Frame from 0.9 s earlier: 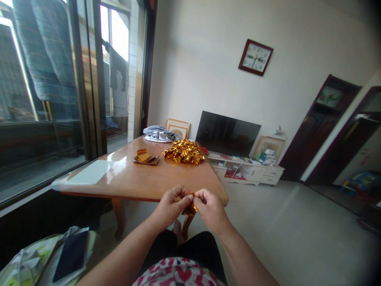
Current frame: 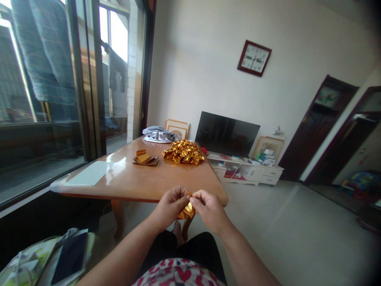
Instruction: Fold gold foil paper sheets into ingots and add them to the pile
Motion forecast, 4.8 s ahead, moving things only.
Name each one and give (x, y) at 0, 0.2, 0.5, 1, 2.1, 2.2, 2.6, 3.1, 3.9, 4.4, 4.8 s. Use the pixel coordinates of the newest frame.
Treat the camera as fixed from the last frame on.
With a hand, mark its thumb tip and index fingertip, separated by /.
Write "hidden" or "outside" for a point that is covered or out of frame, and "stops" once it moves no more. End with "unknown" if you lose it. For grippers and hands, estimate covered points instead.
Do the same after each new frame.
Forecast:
gold foil paper ingot: (189, 207) (190, 205) (192, 204) (193, 199) (193, 195) (192, 195) (186, 196) (182, 197) (184, 194) (185, 197) (185, 192)
left hand: (193, 196)/(189, 199) (192, 195)/(190, 199) (194, 199)/(190, 204) (181, 188)/(188, 196) (187, 195)/(190, 192) (186, 193)/(189, 195) (181, 187)/(185, 192) (181, 186)/(183, 192) (181, 188)/(184, 189) (180, 188)/(181, 187) (179, 188)/(175, 188)
right hand: (193, 200)/(193, 205) (196, 195)/(196, 202) (198, 193)/(197, 198) (205, 188)/(204, 193) (207, 188)/(207, 192) (206, 188)/(206, 193) (199, 194)/(198, 197) (195, 198)/(194, 200) (197, 197)/(196, 199) (197, 197)/(197, 198) (199, 196)/(197, 196)

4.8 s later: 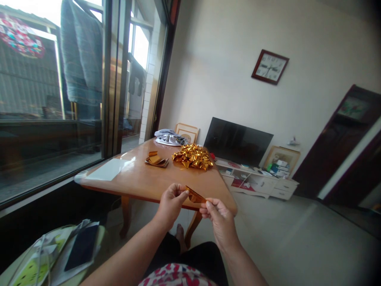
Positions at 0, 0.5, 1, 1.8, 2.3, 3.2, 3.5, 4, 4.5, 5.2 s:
left hand: (190, 191)/(186, 191) (189, 190)/(187, 191) (189, 195)/(187, 193) (189, 198)/(186, 198) (191, 199)/(190, 195) (192, 199)/(193, 194) (192, 200)/(194, 195) (193, 202)/(196, 198) (192, 201)/(189, 201) (192, 200)/(192, 202)
right hand: (209, 202)/(207, 201) (209, 203)/(207, 201) (209, 204)/(206, 201) (205, 205)/(204, 201) (207, 202)/(206, 195) (207, 205)/(202, 197) (207, 205)/(202, 197) (207, 205)/(202, 198) (206, 205)/(203, 204) (206, 203)/(204, 208)

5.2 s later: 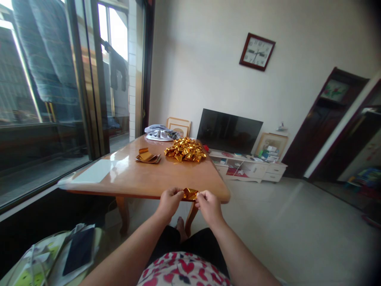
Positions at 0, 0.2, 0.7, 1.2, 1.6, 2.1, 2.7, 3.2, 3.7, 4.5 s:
gold foil paper ingot: (190, 194) (191, 193) (193, 188) (190, 190) (188, 192) (191, 193) (192, 194) (194, 197) (192, 200) (193, 202)
left hand: (185, 193)/(185, 195) (185, 190)/(189, 192) (195, 198)/(194, 202) (189, 195)/(189, 200) (184, 197)/(184, 202) (186, 197)/(184, 203) (188, 199)/(185, 205) (188, 201)/(186, 206) (186, 197)/(187, 199) (186, 195)/(185, 201)

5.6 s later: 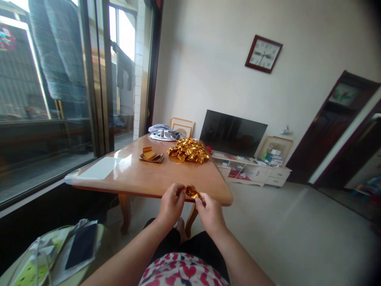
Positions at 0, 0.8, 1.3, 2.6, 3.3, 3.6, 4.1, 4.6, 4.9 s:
gold foil paper ingot: (191, 192) (192, 191) (191, 192) (190, 177) (193, 164) (190, 159) (184, 158) stops
left hand: (183, 192)/(185, 189) (184, 193)/(189, 187) (183, 195)/(190, 190) (188, 171)/(185, 179) (186, 156)/(190, 162) (186, 158)/(189, 158) (182, 155)/(185, 158) stops
right hand: (198, 200)/(195, 196) (200, 199)/(196, 190) (198, 198)/(193, 190) (197, 175)/(196, 181) (199, 162)/(198, 167) (195, 157)/(194, 161) (190, 161)/(187, 160) stops

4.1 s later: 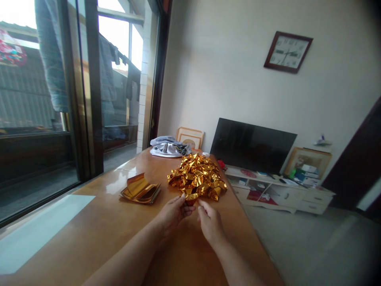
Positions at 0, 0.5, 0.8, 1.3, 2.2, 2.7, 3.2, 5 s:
gold foil paper ingot: (191, 199) (191, 202) (191, 202) (193, 205) (192, 209) (190, 206) (189, 205) hidden
left hand: (187, 196)/(191, 199) (188, 197)/(191, 200) (188, 197)/(191, 200) (194, 204)/(197, 203) (183, 212)/(187, 210) (179, 205)/(179, 209) (182, 205)/(181, 209) (189, 168)/(187, 172)
right hand: (200, 206)/(196, 200) (196, 209)/(192, 204) (197, 207)/(192, 203) (202, 203)/(204, 214) (199, 211)/(202, 221) (202, 209)/(204, 219) (200, 210)/(201, 219) (198, 208)/(200, 219)

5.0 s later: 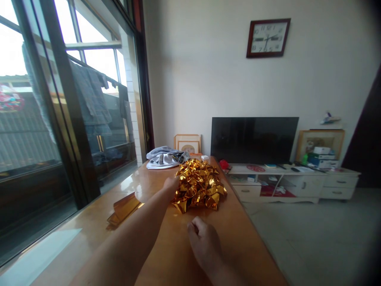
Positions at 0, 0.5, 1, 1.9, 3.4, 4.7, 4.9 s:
flat gold foil sheet: (126, 206) (126, 206) (126, 206) (126, 206) (130, 206) (126, 197) (127, 196)

